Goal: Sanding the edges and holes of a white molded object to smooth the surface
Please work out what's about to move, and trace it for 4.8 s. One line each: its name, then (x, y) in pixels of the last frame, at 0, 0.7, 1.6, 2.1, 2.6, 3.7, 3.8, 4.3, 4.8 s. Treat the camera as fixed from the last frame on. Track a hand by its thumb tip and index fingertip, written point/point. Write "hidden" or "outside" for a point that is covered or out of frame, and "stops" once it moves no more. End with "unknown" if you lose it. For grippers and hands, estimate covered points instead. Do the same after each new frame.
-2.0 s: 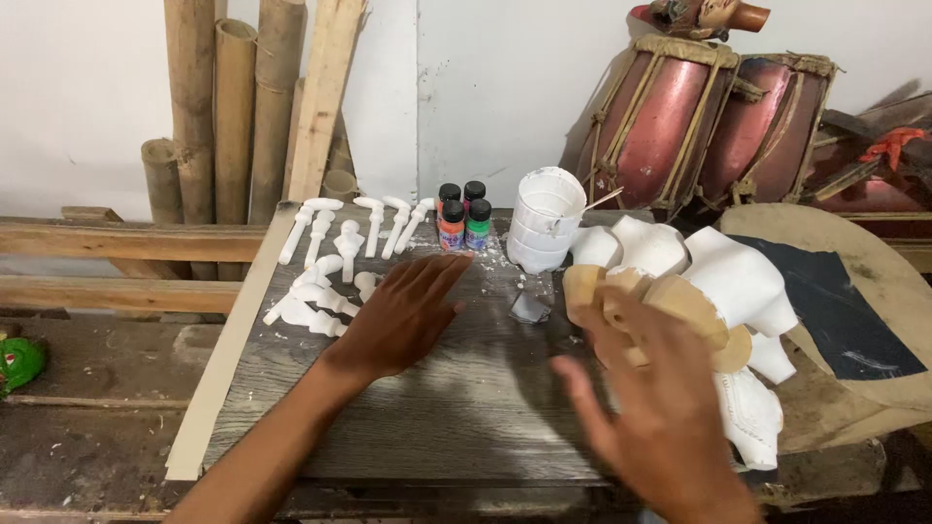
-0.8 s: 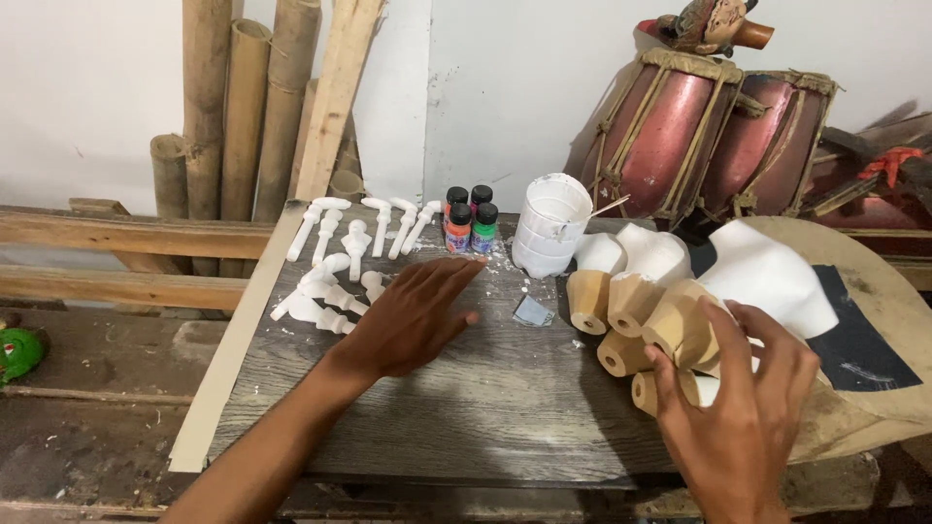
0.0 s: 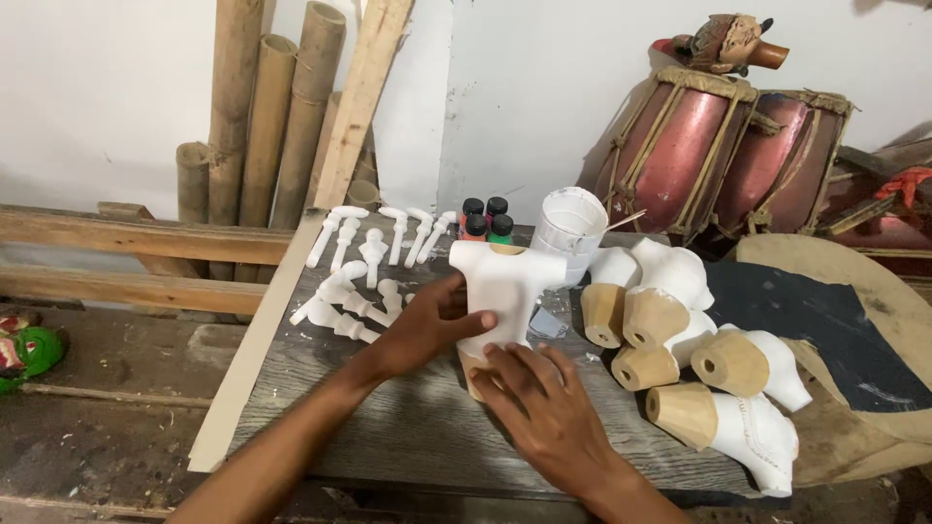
small gray sandpaper piece: (546, 323) hidden (550, 294) (549, 297) (550, 294) (552, 295) (547, 302) (553, 293) (541, 301)
left hand: (494, 320)/(498, 291) (497, 333)/(486, 259) (507, 334)/(500, 289) (502, 339)/(490, 288) (503, 325)/(478, 296) (508, 325)/(506, 296) (505, 325)/(497, 294) (505, 325)/(492, 289) (505, 328)/(485, 290)
right hand: (496, 394)/(479, 377) (554, 350)/(539, 317) (541, 306)/(540, 290) (533, 305)/(540, 289) (535, 298)/(531, 292) (541, 303)/(546, 291) (531, 308)/(535, 297) (539, 296)/(545, 286) (526, 307)/(536, 293)

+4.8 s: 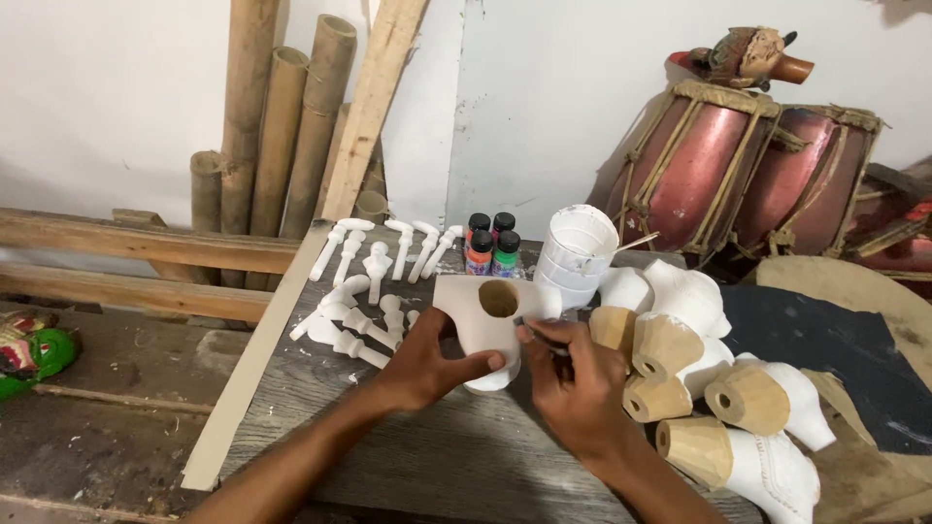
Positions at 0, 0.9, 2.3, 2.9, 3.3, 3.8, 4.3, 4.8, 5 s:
small gray sandpaper piece: (539, 333) (550, 327) (551, 325) (544, 328) (551, 324) (554, 325) (542, 336) (539, 335) (557, 322)
left hand: (502, 358)/(485, 315) (505, 359)/(489, 329) (509, 363)/(500, 340) (510, 362)/(500, 335) (508, 362)/(501, 329) (511, 365)/(500, 330) (505, 360)/(484, 324) (510, 360)/(494, 341) (513, 363)/(493, 338)
right hand: (524, 338)/(535, 324) (528, 331)/(535, 321) (536, 324)/(547, 317) (532, 329)/(544, 315) (544, 321)/(549, 312) (542, 328)/(552, 318) (527, 337)/(538, 326) (525, 333)/(533, 327) (546, 324)/(554, 315)

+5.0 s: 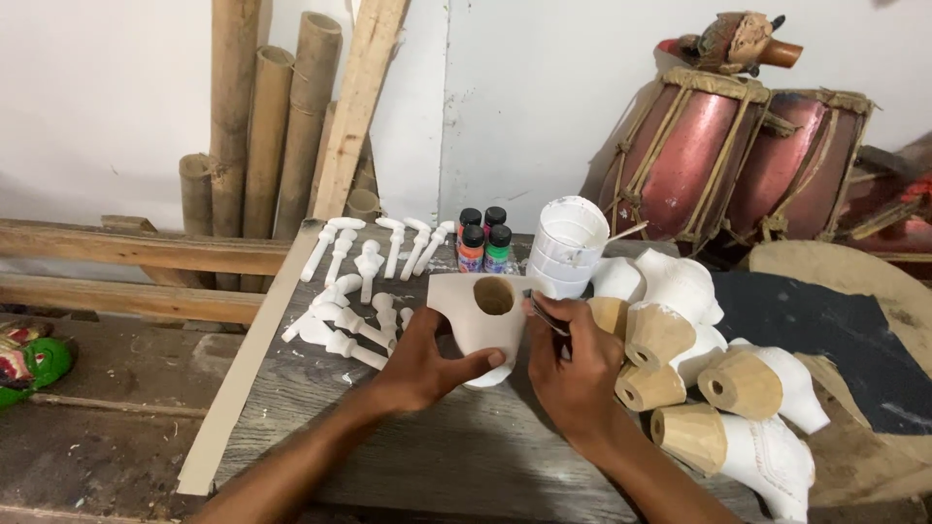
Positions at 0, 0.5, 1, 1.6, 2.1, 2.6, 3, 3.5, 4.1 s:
small gray sandpaper piece: (543, 310) (530, 328) (536, 317) (526, 330) (530, 320) (552, 307) (555, 304) (571, 305) (553, 316)
left hand: (501, 353)/(482, 329) (497, 354)/(478, 323) (503, 360)/(497, 336) (495, 348)/(481, 320) (495, 350)/(479, 327) (513, 352)/(486, 336) (506, 354)/(485, 333) (510, 368)/(488, 287) (510, 370)/(477, 290)
right hand: (532, 312)/(540, 303) (513, 330)/(523, 318) (530, 319)/(531, 309) (506, 333)/(521, 325) (520, 318)/(526, 311) (543, 300)/(547, 306) (541, 301)/(550, 306) (551, 303)/(559, 301) (538, 318)/(545, 317)

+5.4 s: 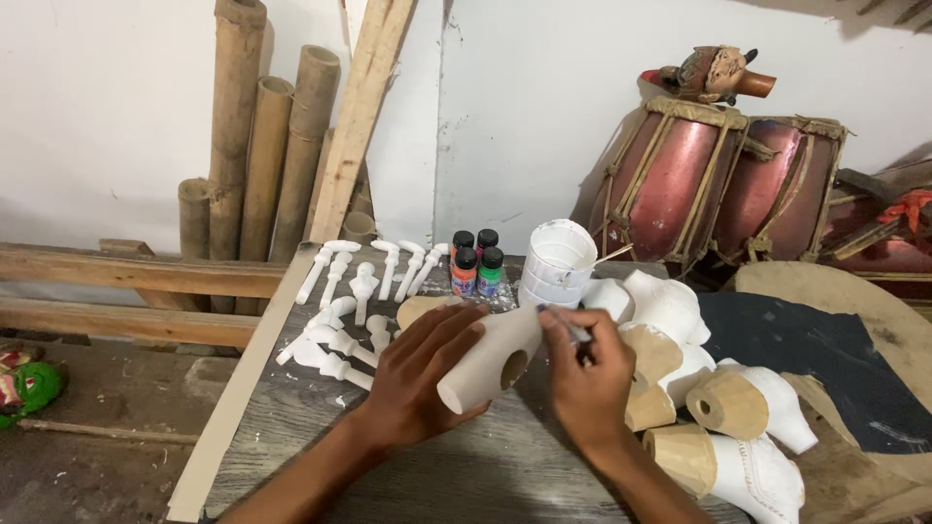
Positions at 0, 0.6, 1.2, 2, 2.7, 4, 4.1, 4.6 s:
small gray sandpaper piece: (566, 325) (556, 322) (556, 324) (554, 328) (536, 341) (499, 387) (508, 379) (511, 375)
left hand: (500, 395)/(481, 331) (489, 388)/(487, 329) (488, 384)/(486, 326) (493, 389)/(487, 328) (492, 378)/(485, 326) (479, 395)/(477, 321) (495, 396)/(475, 324) (501, 391)/(475, 318)
right hand: (546, 326)/(546, 320) (538, 319)/(539, 324) (536, 327)/(536, 328) (535, 331)/(533, 326) (519, 342)/(524, 340) (477, 385)/(492, 376) (492, 376)/(500, 367) (492, 374)/(504, 362)

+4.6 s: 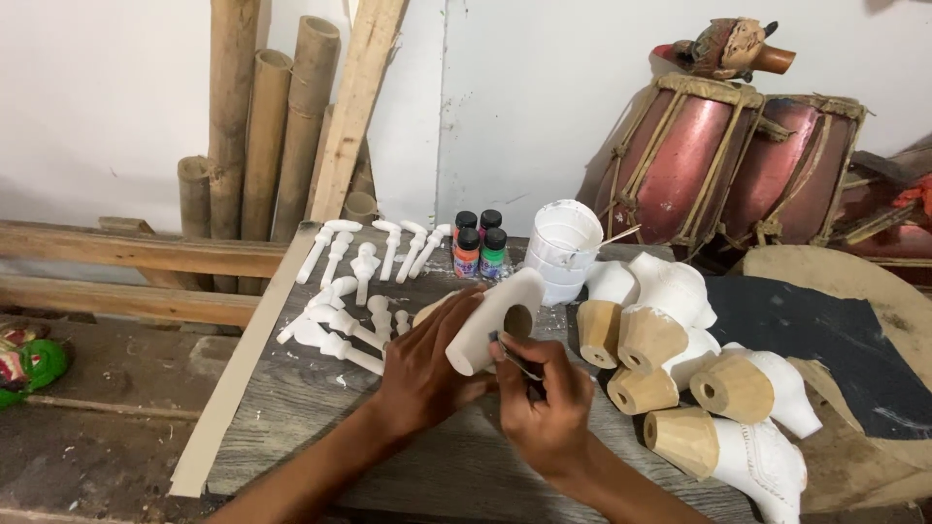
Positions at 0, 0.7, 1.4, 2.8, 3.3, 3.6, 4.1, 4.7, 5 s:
white-painted wooden puppet torso: (484, 320) (476, 314) (462, 311) (463, 303) (460, 303) (461, 302) (464, 304) (464, 303) (462, 310)
small gray sandpaper piece: (514, 357) (501, 363) (539, 324) (498, 378) (514, 354) (514, 355) (501, 377) (495, 379) (553, 313)
left hand: (504, 372)/(479, 299) (485, 344)/(479, 298) (475, 342)/(488, 304) (474, 340)/(496, 312) (465, 339)/(496, 309) (469, 335)/(496, 308) (467, 339)/(497, 312) (472, 337)/(491, 311) (475, 346)/(497, 321)
right hand: (495, 355)/(508, 343) (483, 363)/(492, 353) (519, 324)/(519, 322) (475, 382)/(480, 374) (497, 354)/(501, 347) (496, 357)/(500, 345) (476, 377)/(485, 375) (475, 383)/(478, 377) (530, 312)/(531, 318)

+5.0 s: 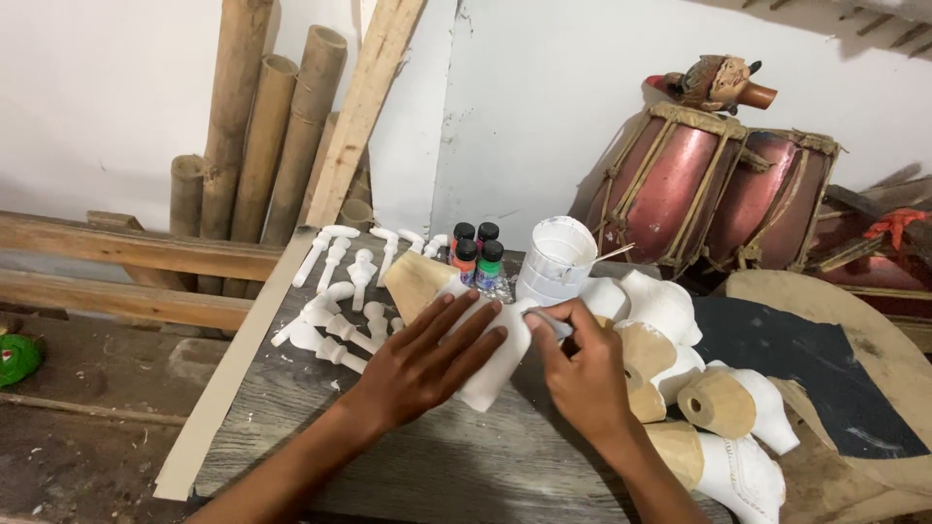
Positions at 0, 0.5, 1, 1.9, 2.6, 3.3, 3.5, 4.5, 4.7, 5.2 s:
small gray sandpaper piece: (552, 323) (496, 386) (567, 319) (539, 342) (505, 378) (508, 383) (492, 393) (514, 362) (558, 316) (495, 378)
left hand: (477, 353)/(500, 329) (468, 347)/(494, 321) (483, 358)/(504, 335) (468, 357)/(492, 327) (470, 346)/(491, 321) (447, 341)/(495, 323) (462, 348)/(492, 322) (466, 343)/(489, 313) (485, 365)/(495, 318) (470, 351)/(490, 313)
right hand: (530, 321)/(530, 328) (474, 391)/(486, 388) (546, 315)/(551, 323) (515, 346)/(517, 338) (490, 378)/(486, 371) (484, 387)/(489, 377) (474, 392)/(485, 389) (492, 365)/(495, 355) (542, 311)/(549, 316) (474, 384)/(481, 376)

